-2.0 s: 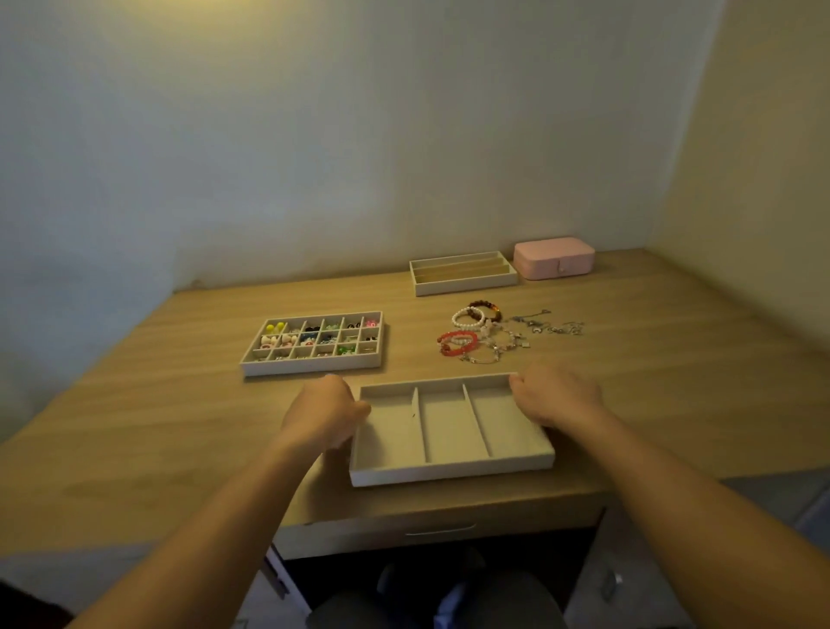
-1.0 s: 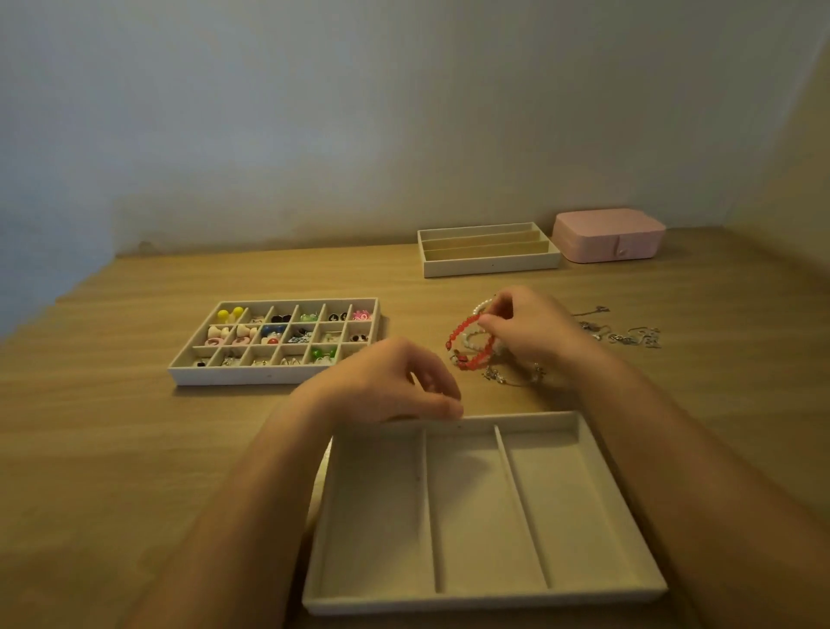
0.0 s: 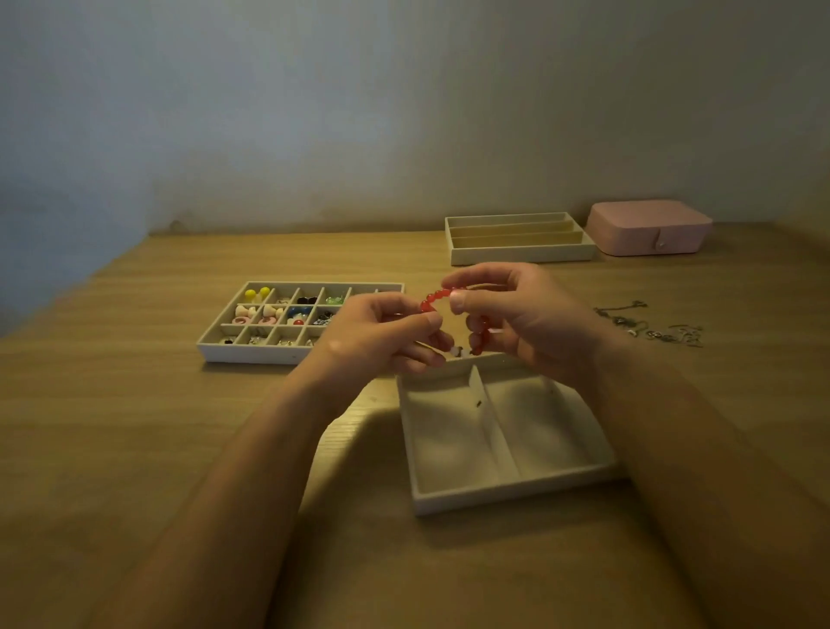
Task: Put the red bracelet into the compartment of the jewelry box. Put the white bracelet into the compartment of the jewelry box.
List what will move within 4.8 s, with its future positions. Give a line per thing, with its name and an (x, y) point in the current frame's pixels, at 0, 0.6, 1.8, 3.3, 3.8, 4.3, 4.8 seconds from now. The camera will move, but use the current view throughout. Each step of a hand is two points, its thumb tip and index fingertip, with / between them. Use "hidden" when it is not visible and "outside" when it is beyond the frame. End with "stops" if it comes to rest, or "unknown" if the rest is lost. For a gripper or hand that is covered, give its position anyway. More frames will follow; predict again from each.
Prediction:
red bead bracelet: (455, 322) (446, 372) (444, 394) (438, 399) stops
white pearl bracelet: (526, 305) (526, 305) (526, 305) (526, 305) (526, 305) (517, 309) (510, 284)
left hand: (437, 320)/(442, 322) (431, 340)/(427, 348) (429, 373)/(422, 371) (435, 401)/(422, 386) (455, 326)/(457, 330) (490, 285)/(490, 293) (486, 292)/(478, 275)
right hand: (448, 301)/(442, 291) (443, 350)/(436, 344) (438, 370)/(430, 361) (444, 409)/(425, 377) (520, 298)/(496, 297) (525, 322)/(505, 306) (510, 272)/(509, 267)

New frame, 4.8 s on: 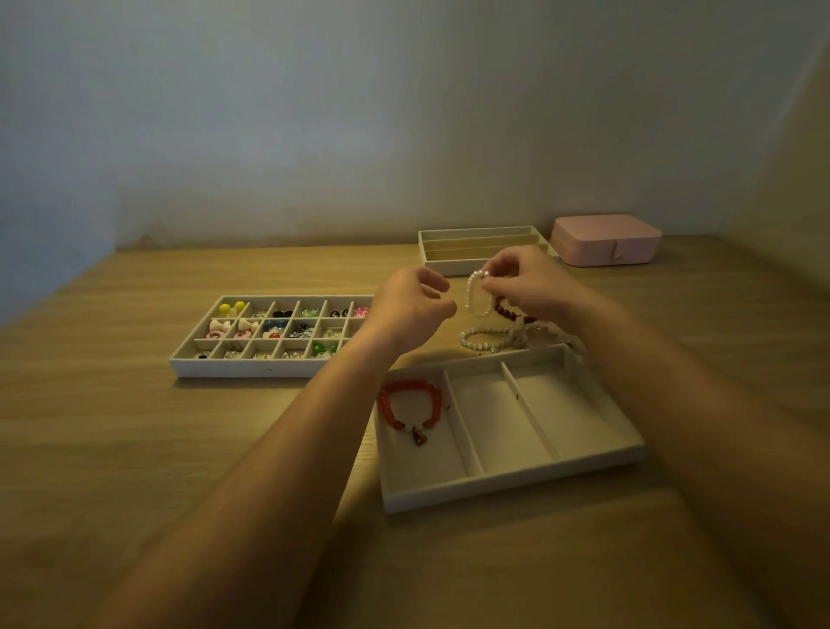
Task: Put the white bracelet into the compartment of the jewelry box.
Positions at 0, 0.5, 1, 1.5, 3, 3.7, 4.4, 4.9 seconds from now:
white pearl bracelet: (480, 293) (460, 313) (415, 430) (423, 475) (425, 465) stops
pale translucent bead bracelet: (485, 340) (485, 340) (485, 340) (485, 340) (485, 340) (488, 314) (488, 286) (497, 328)
left hand: (458, 301)/(450, 284) (436, 297)/(437, 292) (404, 410)/(404, 396) (407, 444)/(407, 437) (427, 331)/(445, 327) (477, 313)/(474, 316) (464, 262)/(471, 259) (497, 328)/(492, 307)
right hand: (480, 281)/(479, 277) (462, 291)/(456, 285) (437, 392)/(430, 382) (437, 444)/(436, 443) (508, 320)/(484, 317) (482, 288)/(468, 279) (493, 281)/(482, 264) (502, 302)/(495, 304)

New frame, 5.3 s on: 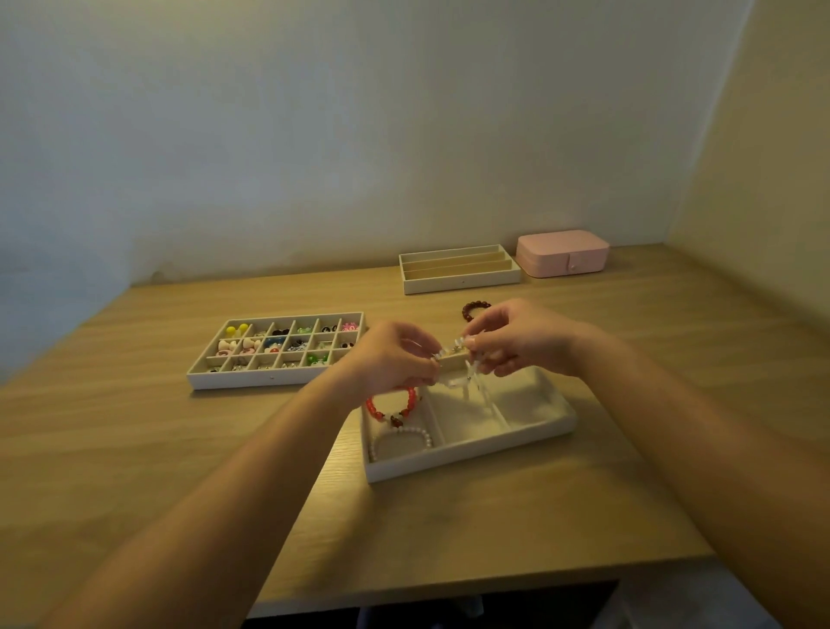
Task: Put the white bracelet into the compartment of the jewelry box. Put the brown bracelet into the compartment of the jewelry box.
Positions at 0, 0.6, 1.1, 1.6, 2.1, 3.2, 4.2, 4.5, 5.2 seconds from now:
pale translucent bead bracelet: (455, 364) (453, 380) (453, 387) stops
brown bead bracelet: (479, 311) (479, 311) (479, 311) (479, 311) (479, 311) (472, 287) (470, 381) (472, 410) (468, 416)
left hand: (440, 372)/(439, 355) (445, 379)/(443, 370) (415, 379)/(446, 386) (416, 388)/(443, 395) (427, 357)/(447, 362) (451, 299)/(441, 281) (452, 377)/(438, 358) (457, 393)/(448, 393) (441, 409)/(452, 404)
right hand: (464, 344)/(460, 343) (449, 361)/(448, 360) (468, 359)/(444, 368) (469, 375)/(453, 397) (476, 332)/(455, 334) (470, 267)/(455, 264) (468, 355)/(455, 353) (473, 383)/(462, 380) (474, 380)/(459, 382)

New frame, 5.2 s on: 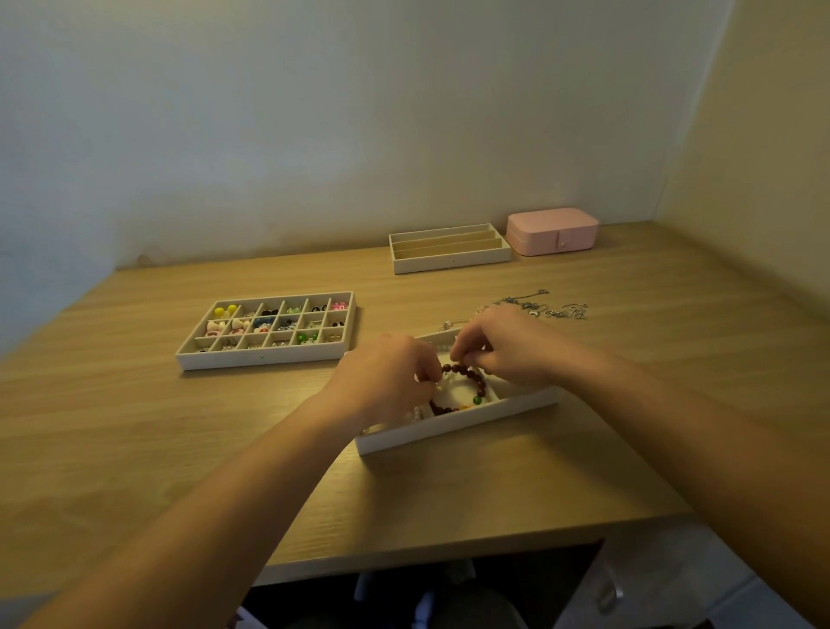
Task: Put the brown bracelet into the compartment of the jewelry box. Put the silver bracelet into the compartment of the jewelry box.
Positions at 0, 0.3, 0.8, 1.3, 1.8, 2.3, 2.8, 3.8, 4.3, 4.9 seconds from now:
pale translucent bead bracelet: (440, 365) (440, 365) hidden hidden hidden (447, 366) (451, 366) (442, 367) (436, 337) (436, 337)
thin silver bangle: (458, 324) (458, 324) (458, 324) (458, 324) (458, 324) (458, 324) (458, 324) (458, 324) (458, 324) (461, 289)
left hand: (430, 382)/(441, 377) (424, 381)/(437, 387) (426, 374)/(445, 364) (419, 373)/(447, 369) (441, 371)/(441, 368) (435, 368)/(448, 368) (451, 371)/(448, 368) (424, 359)/(443, 369) (432, 311)/(441, 309) (450, 288)/(448, 273)
right hand: (463, 355)/(447, 357) (468, 375)/(450, 379) (457, 382)/(440, 369) (457, 376)/(445, 372) (457, 384)/(444, 385) (460, 376)/(446, 371) (455, 364)/(455, 364) (463, 367)/(453, 374) (463, 309)/(460, 308) (458, 277)/(455, 279)

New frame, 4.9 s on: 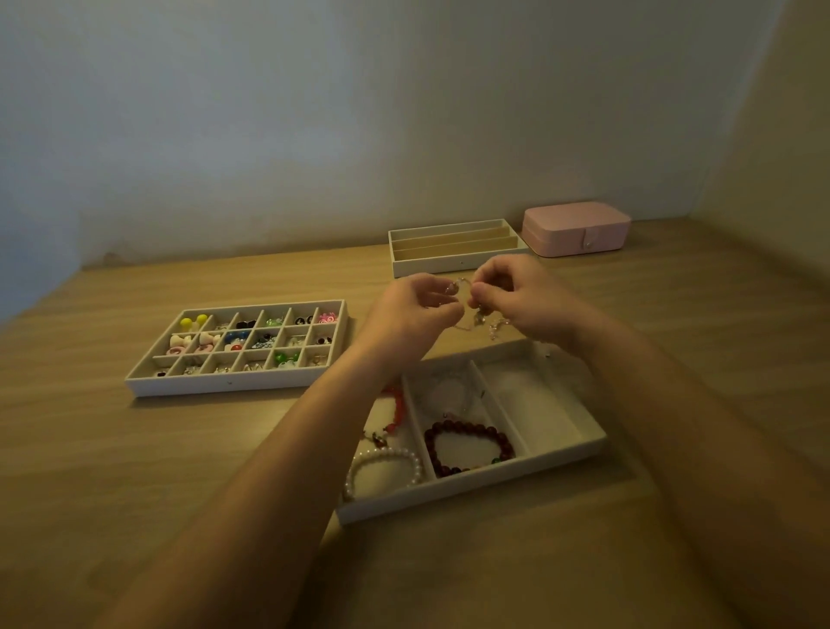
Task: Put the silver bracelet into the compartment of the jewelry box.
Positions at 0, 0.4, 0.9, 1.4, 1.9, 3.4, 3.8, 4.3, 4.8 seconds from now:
thin silver bangle: (475, 305) (500, 324) (488, 338) (467, 335) (468, 360) (482, 392) stops
left hand: (461, 302)/(458, 282) (469, 355)/(461, 321) (390, 355)/(424, 351) (456, 341)/(455, 307) (457, 330)/(452, 311) (479, 372)/(479, 369) (451, 346)/(473, 342) (437, 367)/(467, 378) (443, 349)/(465, 347)
right hand: (470, 288)/(466, 289) (497, 295)/(490, 297) (492, 306)/(483, 298) (479, 312)/(466, 294) (468, 337)/(459, 337) (486, 361)/(491, 374) (484, 350)/(487, 354) (495, 362)/(484, 384) (514, 305)/(495, 307)

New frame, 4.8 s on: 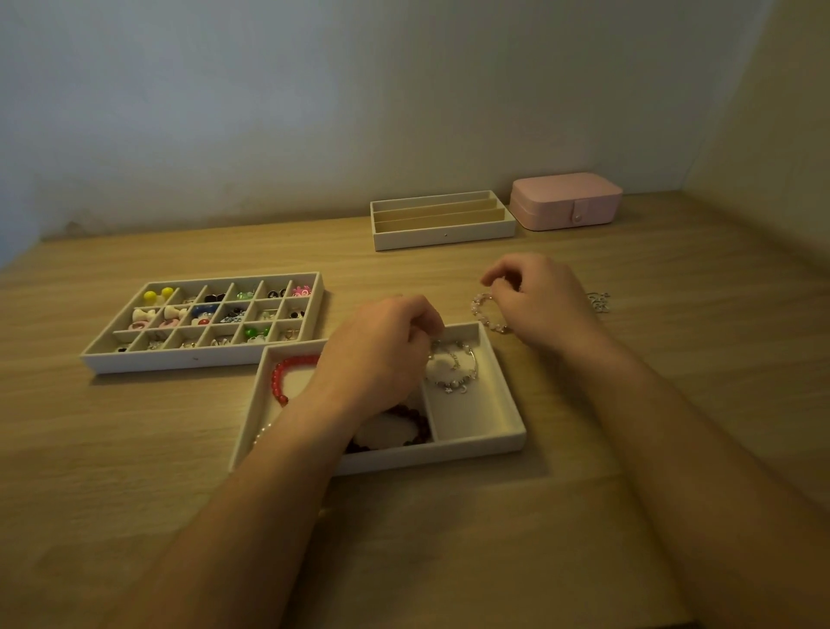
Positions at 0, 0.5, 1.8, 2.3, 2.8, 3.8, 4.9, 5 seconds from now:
silver charm bracelet with pale beads: (494, 311) (493, 308) (453, 312) (465, 372) (462, 384) (466, 406) stops
left hand: (420, 323)/(444, 321) (424, 314)/(443, 309) (435, 294)/(444, 284) (451, 346)/(455, 336) (452, 365)/(453, 353) (439, 372)/(464, 394) (435, 360)/(451, 369) (445, 371)/(458, 373)
right hand: (497, 278)/(477, 280) (480, 306)/(485, 307) (462, 285)/(459, 281) (482, 341)/(468, 334) (470, 358)/(471, 357) (468, 374)/(464, 376) (465, 367)/(455, 371) (463, 373)/(455, 372)

